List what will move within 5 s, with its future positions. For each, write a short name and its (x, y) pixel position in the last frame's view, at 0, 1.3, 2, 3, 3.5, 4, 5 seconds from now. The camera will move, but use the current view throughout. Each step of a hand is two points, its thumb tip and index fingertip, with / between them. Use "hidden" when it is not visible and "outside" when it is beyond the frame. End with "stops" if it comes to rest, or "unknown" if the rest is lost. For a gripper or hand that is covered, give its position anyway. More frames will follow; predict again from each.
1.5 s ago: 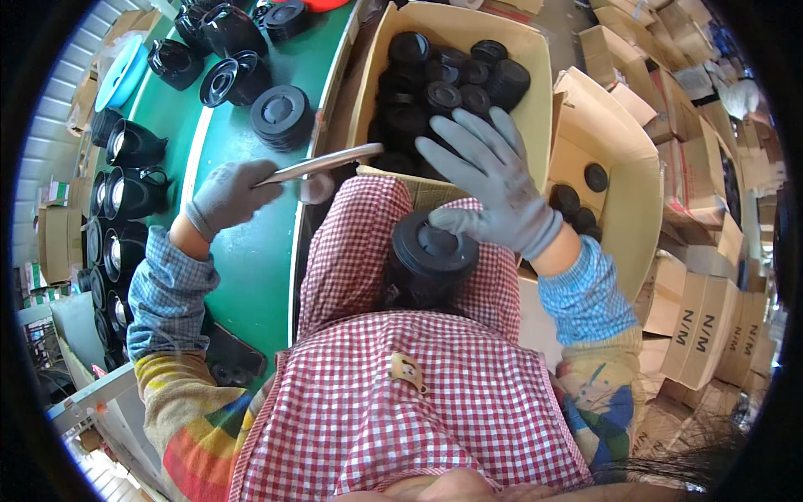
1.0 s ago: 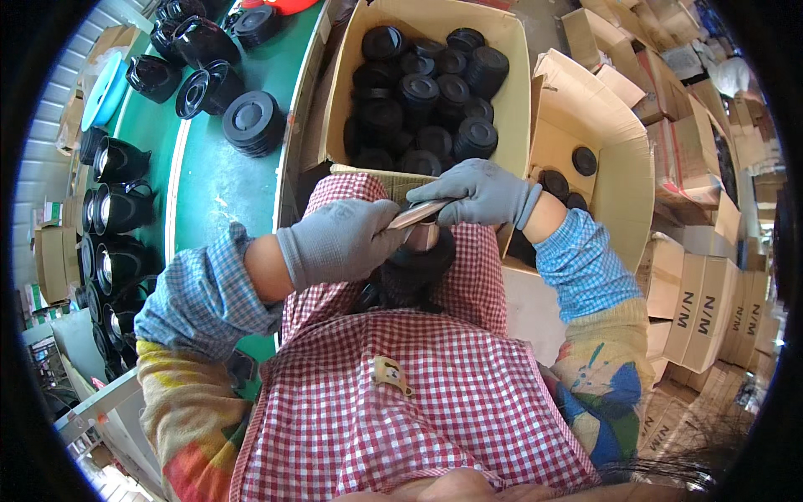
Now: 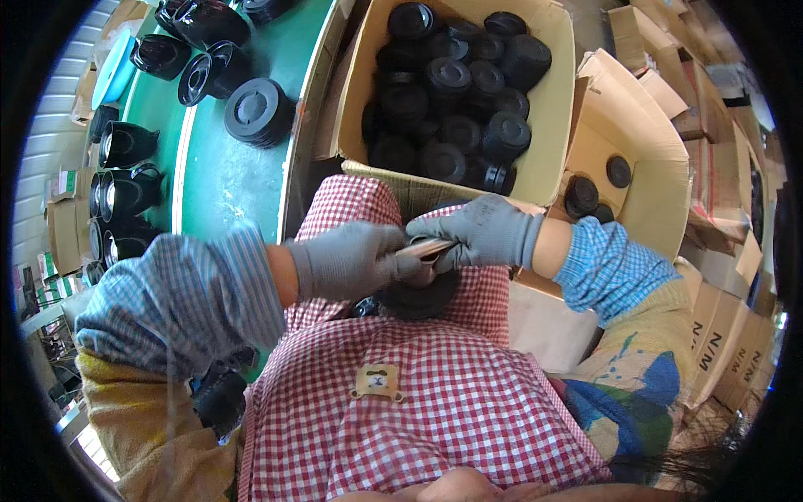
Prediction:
metal T-handle socket wrench: (424, 252) (525, 209) (506, 232) (408, 279) (418, 278) (406, 270) (508, 206)
black thermos jug: (414, 286) (408, 265) (407, 274) (415, 290) (410, 287) (410, 287) (392, 251)
round black plastic base cap: (419, 279) (405, 250) (411, 281) (402, 312) (403, 298) (395, 283) (386, 221)
left hand: (424, 267)/(400, 256) (341, 318)/(363, 320) (412, 310)/(426, 268) (362, 287)/(379, 254) (405, 226)/(404, 215) (424, 207)/(413, 211) (351, 305)/(363, 300)
right hand: (437, 262)/(405, 226) (528, 214)/(527, 182) (500, 259)/(519, 209) (448, 300)/(441, 250) (440, 309)/(439, 251) (418, 302)/(402, 233) (510, 215)/(519, 168)

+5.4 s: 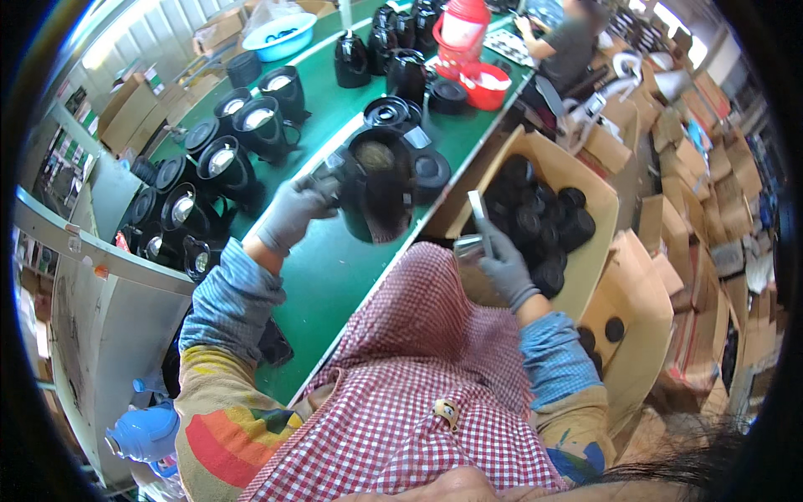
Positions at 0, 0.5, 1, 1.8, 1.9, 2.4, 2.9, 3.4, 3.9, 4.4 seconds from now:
metal T-handle socket wrench: (478, 231) (367, 209) (375, 211) stops
black thermos jug: (375, 184) (328, 90) (350, 74) (351, 63) stops
black thermos jug: (284, 94) (284, 94) (284, 94) (285, 79) (298, 60) (490, 288) (485, 351) (483, 334) (463, 334) (474, 342)
stack of black plastic caps: hidden hidden hidden hidden hidden hidden (491, 229) (491, 229) (483, 234) (520, 204)
left hand: (332, 187)/(340, 175) (331, 98)/(327, 103) (361, 77)/(350, 85) (290, 78)/(292, 68) (302, 73)/(303, 58) (469, 315)/(474, 304) (463, 375)/(472, 358) (492, 301)/(505, 299) (480, 303)/(492, 299) (489, 308)/(502, 301)
right hand: (483, 262)/(480, 216) (376, 237)/(371, 204) (481, 271)/(485, 253) (523, 319)/(526, 308) (530, 315)/(533, 302) (531, 285)/(532, 263) (489, 323)/(473, 307) (505, 252)/(505, 254) (481, 234)/(497, 245) (535, 209)/(532, 205)

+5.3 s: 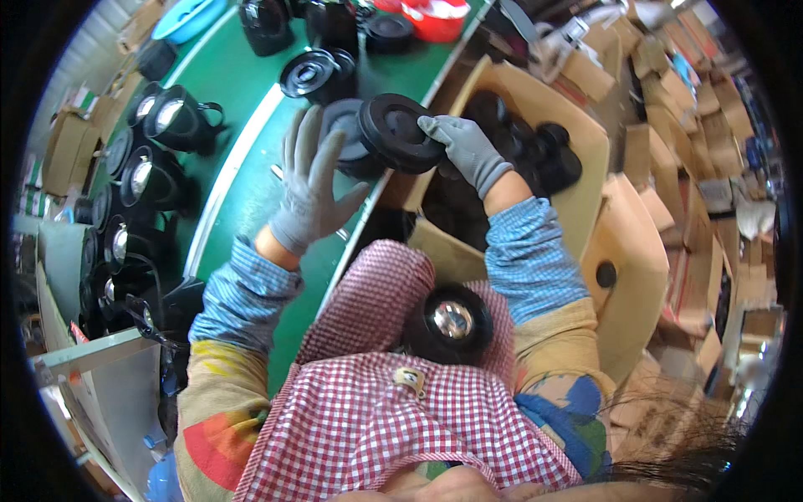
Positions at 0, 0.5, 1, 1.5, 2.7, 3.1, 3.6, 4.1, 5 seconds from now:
black thermos jug: (448, 326) (448, 326) (442, 356) (444, 359) (473, 379) (473, 379) hidden hidden (449, 369)
stack of black plastic caps: (401, 132) (351, 134) stops
round black plastic base cap: hidden (491, 328) (474, 355) (467, 350) (477, 351) (470, 339) hidden hidden (462, 377)
left hand: (351, 175)/(347, 127) (465, 310)/(482, 292) (465, 331)/(476, 331) (464, 331)/(480, 316) (465, 367)/(487, 298) (463, 312)/(466, 287) (501, 308)/(496, 294) (508, 321)/(503, 308) (387, 257)/(400, 234)
right hand: (417, 118)/(416, 135) (521, 338)/(492, 311) (492, 357)/(481, 348) (477, 351)/(472, 339) (480, 358)/(492, 315) (484, 377)/(496, 305) (420, 392)/(401, 354) (439, 375)/(424, 356) (481, 389)/(479, 325)

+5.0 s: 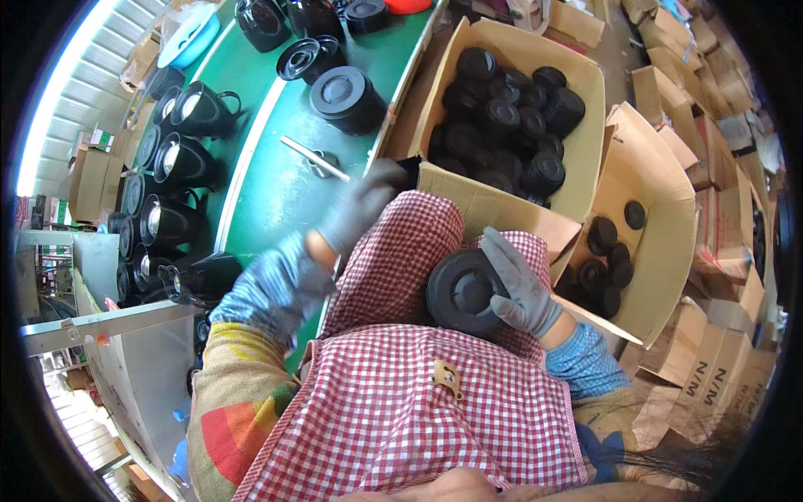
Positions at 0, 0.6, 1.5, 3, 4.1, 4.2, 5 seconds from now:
metal T-handle socket wrench: (316, 159) (437, 228) (464, 268) (462, 263) (457, 260) (456, 259) (469, 267)
black thermos jug: (464, 299) (449, 289) stops
round black plastic base cap: (469, 292) (458, 284) (460, 277) (454, 273) (448, 276) (448, 274) (454, 281)
left hand: (389, 195)/(398, 173) (404, 238)/(398, 221) (435, 285)/(429, 277) (420, 264)/(404, 260) (449, 228)/(435, 233) (450, 226)/(436, 232) (460, 242)/(449, 243)
right hand: (494, 307)/(484, 243) (470, 253)/(461, 199) (485, 274)/(460, 250) (499, 282)/(477, 246) (467, 282)/(463, 245) (465, 283)/(463, 247) (489, 292)/(464, 242)

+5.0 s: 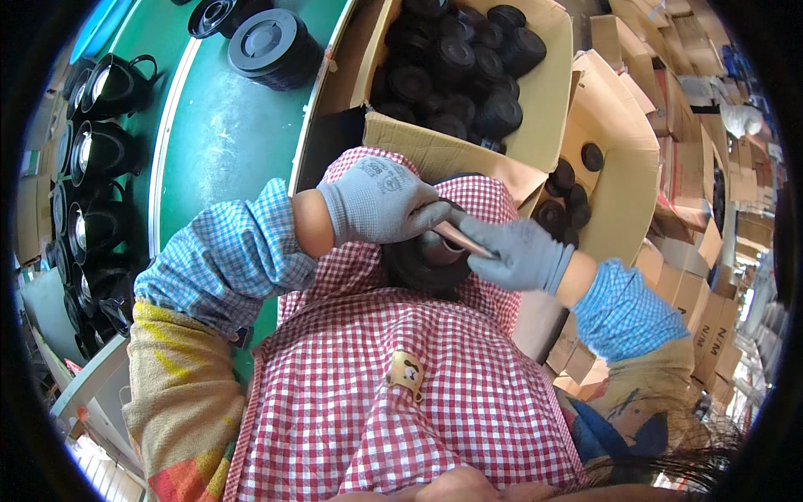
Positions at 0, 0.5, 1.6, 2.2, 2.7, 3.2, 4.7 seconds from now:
metal T-handle socket wrench: (449, 236) (436, 235) (557, 189) (496, 231) (235, 430) (230, 124) (238, 131)
black thermos jug: (424, 264) (424, 264) (424, 264) (448, 300) (319, 253) hidden outside
black thermos jug: (117, 87) (117, 87) (117, 87) (117, 87) (117, 87) hidden (122, 11)
round black plastic base cap: (430, 251) (426, 248) (435, 229) (459, 289) (377, 300) hidden hidden
left hand: (436, 208)/(420, 206) (421, 217)/(408, 219) (384, 173)/(374, 135) (420, 293)/(441, 242) (278, 249)/(314, 224) (86, 82)/(77, 75) (108, 64)/(105, 49)
right hand: (471, 261)/(440, 206) (467, 256)/(429, 209) (524, 212)/(531, 163) (473, 270)/(508, 204) (385, 338)/(357, 310) (259, 139)/(256, 117) (494, 178)/(496, 149)

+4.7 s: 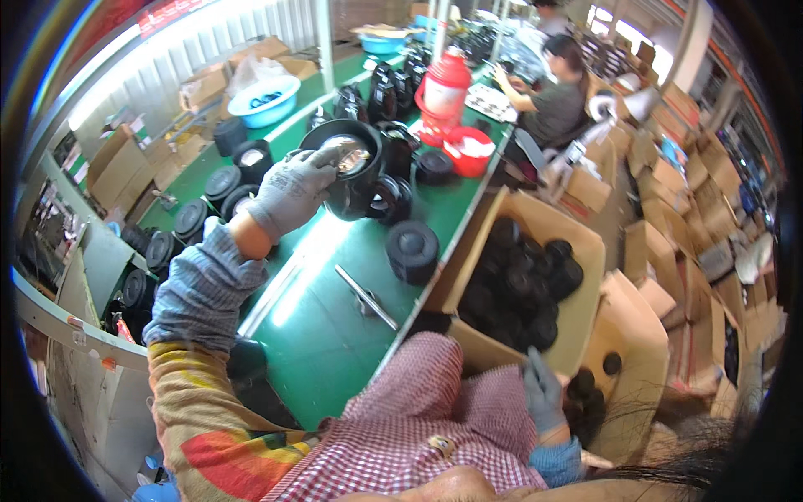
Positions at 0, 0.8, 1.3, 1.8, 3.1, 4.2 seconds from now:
black thermos jug: (348, 168) (485, 417) (480, 407) (478, 425) stops
round black plastic base cap: (412, 241) (412, 241) (404, 241) (516, 370) (493, 403) (478, 410)
left hand: (323, 197)/(327, 185) (450, 398)/(465, 402) (400, 271)/(400, 240) (482, 374)/(494, 347) (483, 396)/(497, 372) (485, 377)/(491, 371)
right hand: (527, 373)/(531, 355) (510, 416)/(520, 395) (490, 419)/(490, 401) (553, 356)/(513, 350) (495, 408)/(499, 381) (466, 433)/(466, 387)

